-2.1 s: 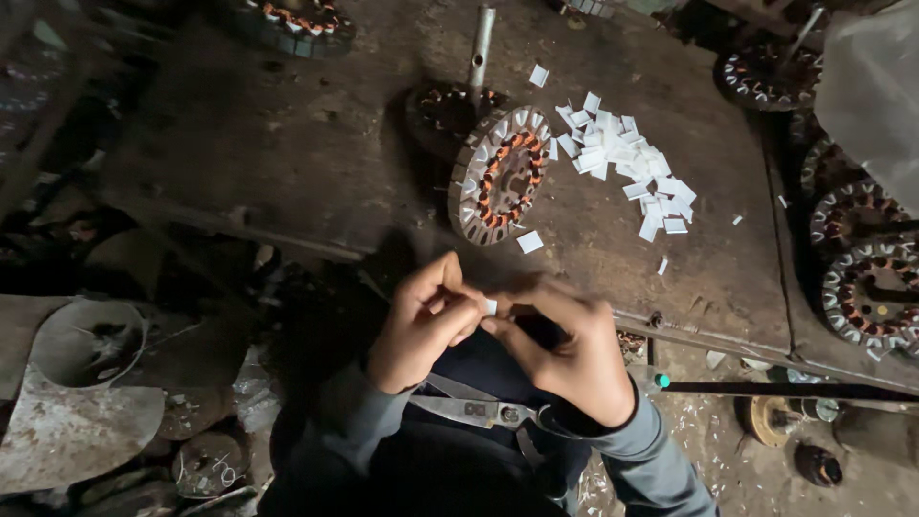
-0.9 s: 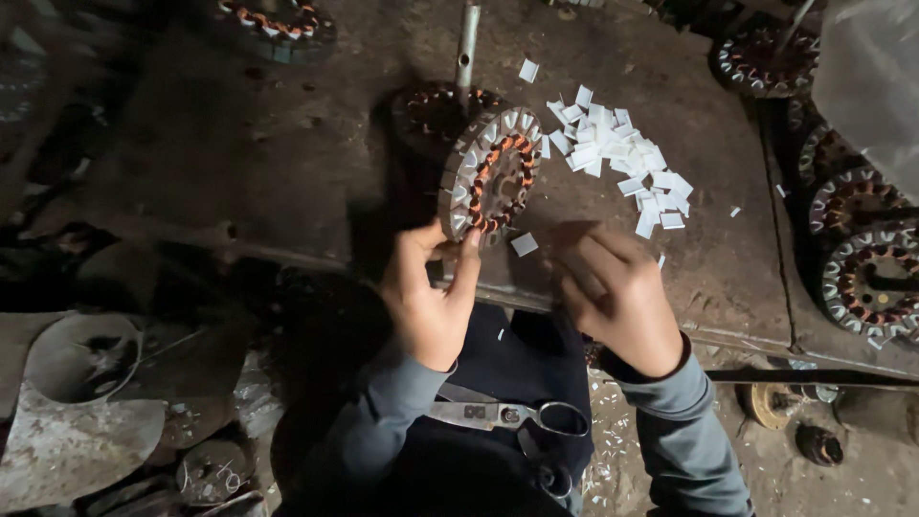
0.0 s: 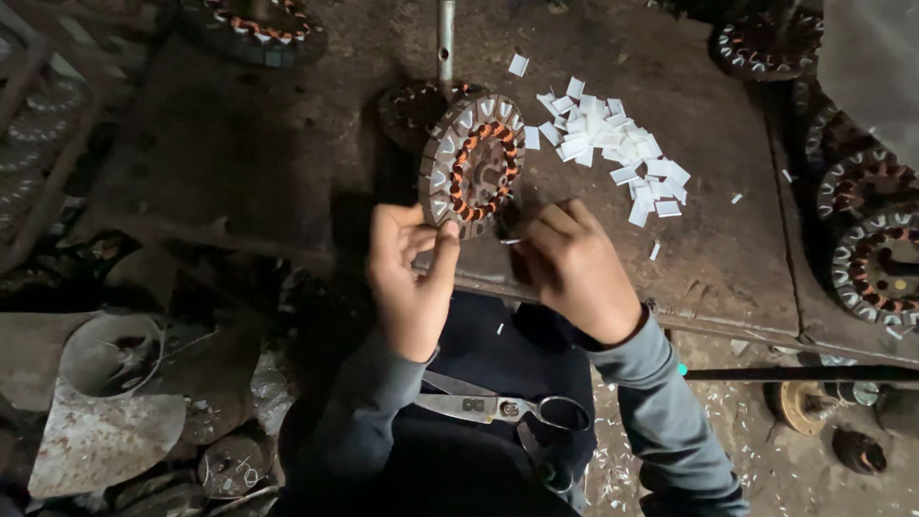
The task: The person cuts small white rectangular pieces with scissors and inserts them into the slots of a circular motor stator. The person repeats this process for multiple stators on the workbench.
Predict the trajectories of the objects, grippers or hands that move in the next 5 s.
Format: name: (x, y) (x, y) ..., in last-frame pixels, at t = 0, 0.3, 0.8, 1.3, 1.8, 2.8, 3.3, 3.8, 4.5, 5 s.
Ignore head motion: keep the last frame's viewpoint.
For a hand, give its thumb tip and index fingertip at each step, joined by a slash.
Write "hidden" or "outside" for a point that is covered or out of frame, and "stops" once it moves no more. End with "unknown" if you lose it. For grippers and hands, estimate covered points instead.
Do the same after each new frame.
small white insulation piece: (511, 241) (504, 261) (505, 285) (501, 278) (495, 291) (454, 236) (457, 239) (460, 241) hidden hidden
left hand: (453, 225)/(429, 214) (445, 250)/(415, 222) (494, 298)/(499, 266) (492, 291)/(492, 262) (491, 301)/(481, 302) (453, 247)/(412, 205) (446, 253)/(422, 204) (446, 257)/(420, 206) (446, 256)/(422, 207) (453, 253)/(431, 208)
right hand: (525, 251)/(518, 235) (526, 274)/(527, 268) (525, 302)/(515, 262) (518, 294)/(515, 275) (505, 295)/(508, 287) (480, 261)/(468, 240) (497, 276)/(481, 255) (494, 258)/(481, 244) (480, 246)/(482, 243) (472, 239)/(482, 241)

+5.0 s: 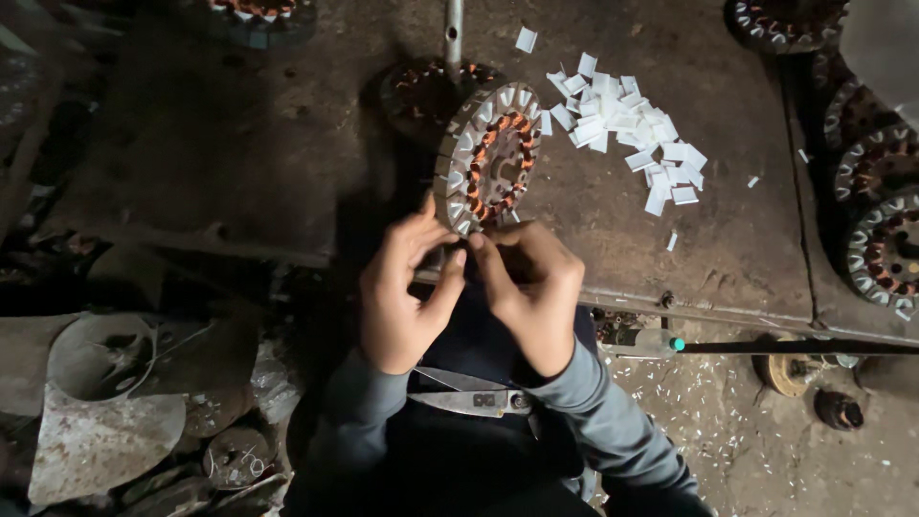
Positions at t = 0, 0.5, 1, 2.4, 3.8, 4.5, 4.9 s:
copper-wound stator with shaft and white slot inserts: (488, 158) (418, 156) hidden (617, 319) (600, 328) (592, 311) (490, 279)
left hand: (459, 255)/(434, 208) (485, 245)/(471, 190) (547, 257)/(541, 197) (620, 334)/(647, 302) (614, 353)/(622, 309) (597, 338)/(624, 298) (528, 347)/(506, 253)
right hand: (479, 240)/(490, 241) (448, 283)/(459, 259) (423, 157)/(433, 116) (667, 357)/(668, 305) (626, 348)/(653, 306) (607, 333)/(644, 290) (596, 274)/(558, 254)

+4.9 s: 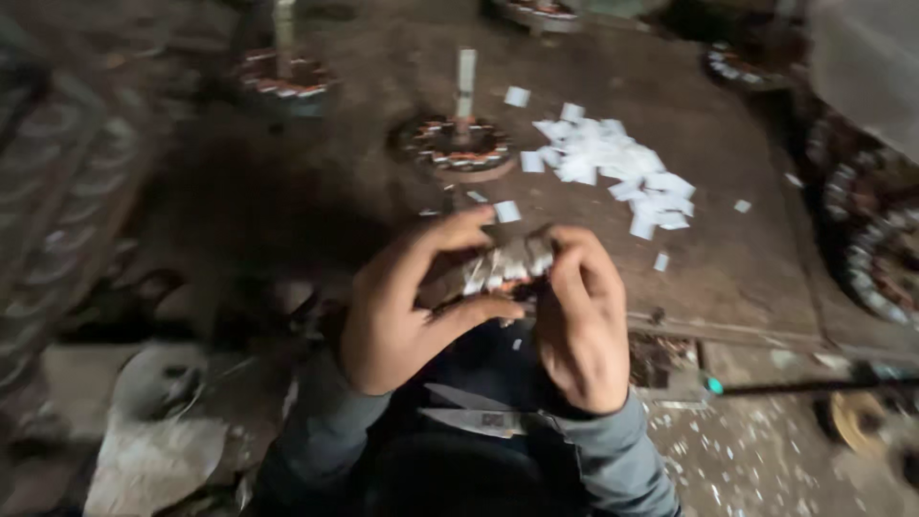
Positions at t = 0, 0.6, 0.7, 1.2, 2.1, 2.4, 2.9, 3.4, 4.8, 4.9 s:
copper-wound stator with shaft and white slot inserts: (485, 273) (333, 206) (344, 204) (342, 196) (331, 196) (331, 196) (331, 196) (331, 196) (346, 203) (348, 203)
large metal scissors: (514, 424) (514, 424) (514, 424) (523, 432) (533, 404) (503, 446) (496, 441) stops
small white insulation piece: (507, 211) (507, 211) (507, 211) (507, 211) (471, 242) (459, 329) (456, 331) (395, 321) hidden hidden
left hand: (508, 312)/(476, 227) (317, 192)/(298, 154) (331, 188)/(313, 149) (331, 196)/(291, 154) (468, 244)/(469, 234) (443, 336)/(443, 322) (431, 350)/(435, 342) (388, 331)/(371, 333) (299, 176)/(282, 149) (307, 178)/(284, 153)
right hand: (566, 248)/(535, 237) (520, 356)/(518, 330) (557, 396)/(554, 379) (589, 467)/(581, 432) (525, 459)/(543, 447) (560, 451)/(552, 426) (464, 344)/(461, 330) (389, 335)/(386, 322) (323, 156)/(329, 144) (319, 155)/(330, 145)

